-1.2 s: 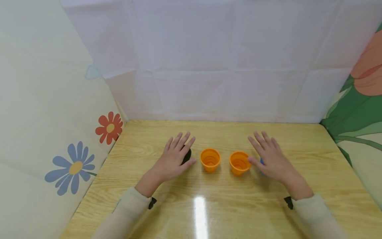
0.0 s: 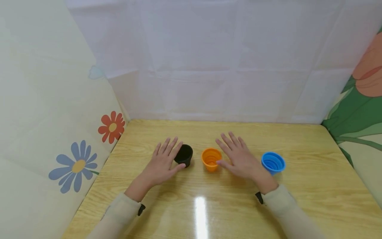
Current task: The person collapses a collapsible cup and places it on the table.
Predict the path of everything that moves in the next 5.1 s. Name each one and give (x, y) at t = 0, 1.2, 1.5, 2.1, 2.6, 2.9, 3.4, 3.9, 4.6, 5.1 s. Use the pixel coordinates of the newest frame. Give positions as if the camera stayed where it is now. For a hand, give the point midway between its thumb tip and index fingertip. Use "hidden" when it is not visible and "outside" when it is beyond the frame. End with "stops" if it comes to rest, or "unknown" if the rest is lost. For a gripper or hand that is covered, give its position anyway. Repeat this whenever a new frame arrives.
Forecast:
black collapsible cup: (184, 155) (184, 155) (184, 155) (182, 156) (180, 157) (185, 159) (199, 161) (210, 163) (220, 167) (221, 165)
left hand: (172, 152) (169, 153) (169, 153) (168, 152) (166, 150) (172, 150) (183, 153) (194, 154) (201, 157) (204, 157)
right hand: (204, 149) (179, 154) unknown

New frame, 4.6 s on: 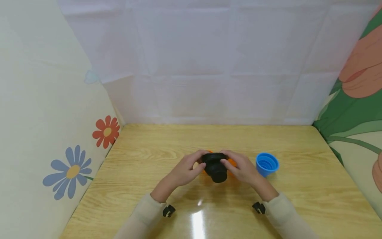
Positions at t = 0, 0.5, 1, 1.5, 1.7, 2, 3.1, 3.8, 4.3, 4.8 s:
right hand: (207, 158) (210, 157) (214, 158) (212, 157) (213, 160) (211, 160) (212, 157) (214, 154) (211, 154) (211, 155)

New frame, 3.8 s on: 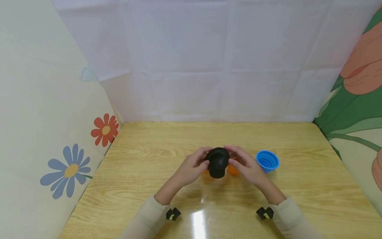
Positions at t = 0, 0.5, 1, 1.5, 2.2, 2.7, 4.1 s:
left hand: (199, 155) (204, 159) (204, 156) (203, 159) (202, 156) (203, 159) (203, 163)
right hand: (214, 152) (211, 153) (211, 154) (211, 156) (212, 153) (210, 157) (208, 162)

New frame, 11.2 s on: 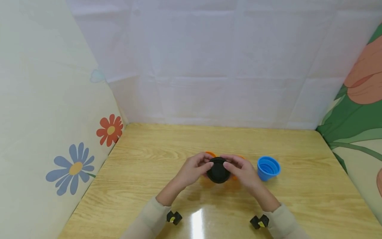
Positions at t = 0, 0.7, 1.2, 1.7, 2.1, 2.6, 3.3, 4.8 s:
black collapsible cup: (218, 170) (218, 171) (217, 171) (215, 165) (217, 165) (219, 168) (220, 169) (201, 162)
left hand: (202, 161) (200, 163) (199, 164) (198, 162) (199, 167) (201, 174) (198, 168) (182, 157)
right hand: (210, 159) (210, 159) (210, 161) (213, 160) (214, 160) (214, 160) (214, 159) (197, 155)

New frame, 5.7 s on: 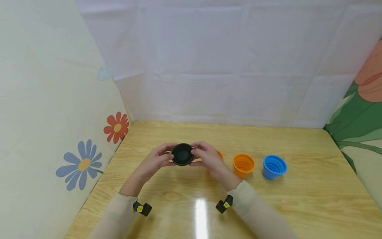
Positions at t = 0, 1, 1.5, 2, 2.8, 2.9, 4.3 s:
black collapsible cup: (183, 154) (174, 156) (175, 160) stops
left hand: (165, 150) (157, 152) (159, 156) (159, 157) (157, 152) (158, 149) (195, 161)
right hand: (178, 148) (169, 152) (170, 156) (171, 156) (169, 163) (170, 163) (202, 161)

